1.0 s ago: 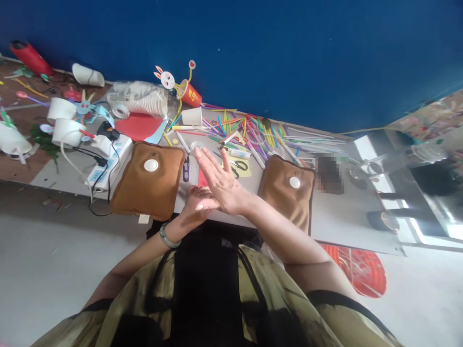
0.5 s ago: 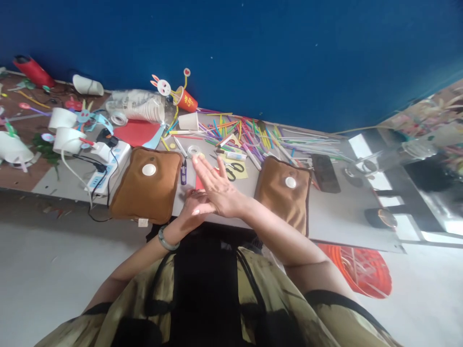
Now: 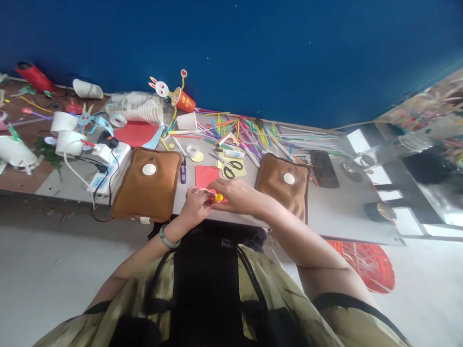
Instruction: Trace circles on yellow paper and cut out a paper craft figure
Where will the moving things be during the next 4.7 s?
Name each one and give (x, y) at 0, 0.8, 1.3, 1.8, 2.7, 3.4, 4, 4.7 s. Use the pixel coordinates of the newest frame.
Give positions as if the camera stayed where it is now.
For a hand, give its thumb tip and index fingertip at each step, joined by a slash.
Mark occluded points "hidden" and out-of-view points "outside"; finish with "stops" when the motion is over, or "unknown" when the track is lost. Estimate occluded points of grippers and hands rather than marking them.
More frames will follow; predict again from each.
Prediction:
red paper sheet: (208, 177) (208, 177) (208, 177) (218, 162) (245, 119) (184, 118) (186, 119) (187, 123)
dark purple thread snips: (183, 172) (183, 172) (183, 172) (183, 172) (183, 172) (183, 172) (195, 179) (201, 186)
yellow marker pen: (218, 198) (210, 145) (207, 149) (207, 149) hidden hidden hidden hidden
left hand: (215, 203)/(215, 199) (208, 199)/(212, 189) (208, 180)/(209, 173) unknown
right hand: (209, 205)/(207, 192) (211, 145)/(210, 143) (232, 168)/(234, 165) (233, 167)/(232, 165) (236, 147)/(238, 152) (191, 180)/(195, 175) (205, 182)/(205, 180) (212, 191)/(210, 187)

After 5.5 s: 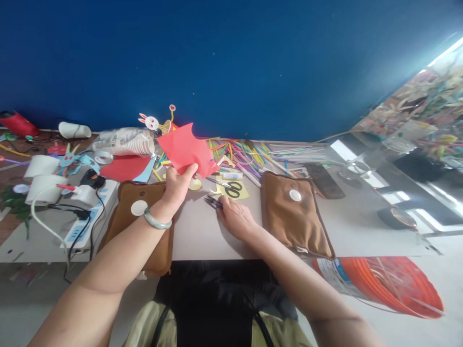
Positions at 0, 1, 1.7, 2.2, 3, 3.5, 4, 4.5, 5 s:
red paper sheet: hidden (187, 152) (188, 152) (193, 155) (196, 157) (206, 166) (215, 174) (215, 175) (221, 169)
dark purple thread snips: (214, 202) (221, 190) (228, 182) (228, 185) (233, 182) (233, 187) hidden hidden hidden
right hand: (221, 209)/(221, 202) (227, 201)/(223, 199) (230, 183)/(226, 197) (231, 181)/(224, 194) (236, 176)/(228, 189) (236, 184)/(231, 197) (228, 194)/(239, 208) (226, 194)/(238, 206) (230, 181)/(240, 199)

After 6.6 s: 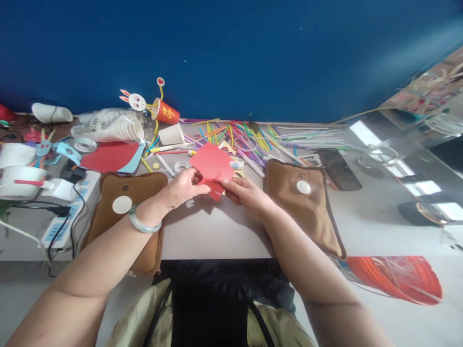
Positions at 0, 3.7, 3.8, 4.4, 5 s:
red paper sheet: (212, 168) (296, 130) (295, 123) (279, 132) (279, 132)
small red paper piece: hidden (204, 178) (204, 176) (199, 165) (212, 166)
dark purple thread snips: hidden (272, 131) (269, 135) (228, 156) (230, 162)
left hand: (213, 190)/(214, 177) (206, 181)/(207, 165) (204, 178)/(206, 165) (202, 167)/(200, 162) (200, 158)/(205, 170)
right hand: (220, 178)/(232, 194) (278, 112)/(263, 130) (276, 117)/(265, 135) (219, 163)/(228, 168) (222, 169)/(231, 177)

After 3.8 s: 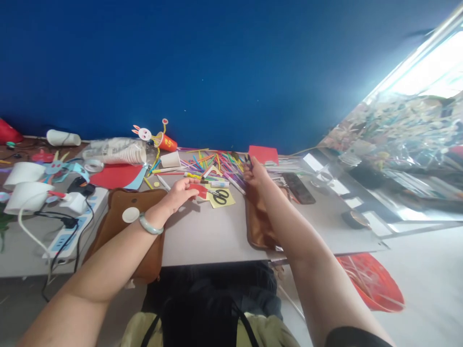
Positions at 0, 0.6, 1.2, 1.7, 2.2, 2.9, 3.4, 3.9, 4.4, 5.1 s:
red paper sheet: (263, 154) (253, 160) stops
small red paper piece: (199, 191) (196, 183) (206, 183) (206, 184) (199, 181) stops
dark purple thread snips: (246, 162) (218, 176) (220, 180) (219, 182) (218, 186) (207, 194) stops
left hand: (200, 193)/(200, 183) (198, 184)/(196, 180) (198, 176)/(201, 186) (212, 191)/(210, 187) (201, 185)/(201, 188) (202, 184)/(203, 188) (208, 186)/(208, 189) (205, 186)/(206, 189) (203, 187)/(203, 190) (202, 185)/(202, 186)
right hand: (250, 150)/(243, 162) (211, 180)/(218, 185) (214, 184)/(220, 191) (213, 185)/(217, 191) (222, 178)/(212, 191) (209, 190)/(205, 200) (211, 188)/(204, 199) (211, 187)/(204, 199) (211, 188)/(208, 199) (211, 189)/(208, 201)

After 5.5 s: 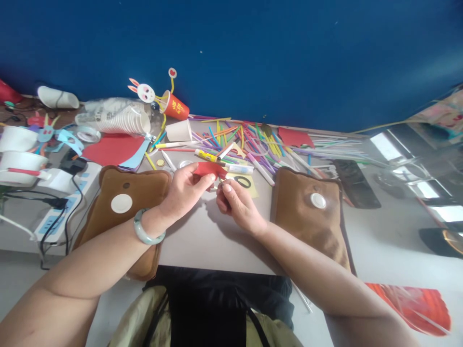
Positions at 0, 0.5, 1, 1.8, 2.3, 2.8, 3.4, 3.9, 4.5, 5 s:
left hand: (215, 174)/(216, 176) (213, 177)/(217, 176) (213, 174)/(214, 177) (214, 178)/(215, 181) (213, 180)/(212, 185) (213, 180)/(214, 184) (219, 177)/(215, 183) (217, 179)/(210, 186) (214, 177)/(210, 182) (216, 177)/(213, 182)

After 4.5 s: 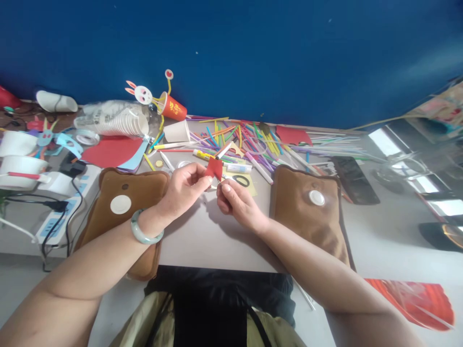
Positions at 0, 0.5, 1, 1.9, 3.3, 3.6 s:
small red paper piece: (215, 169) (216, 171) (216, 171) (218, 173) (219, 180) (219, 180)

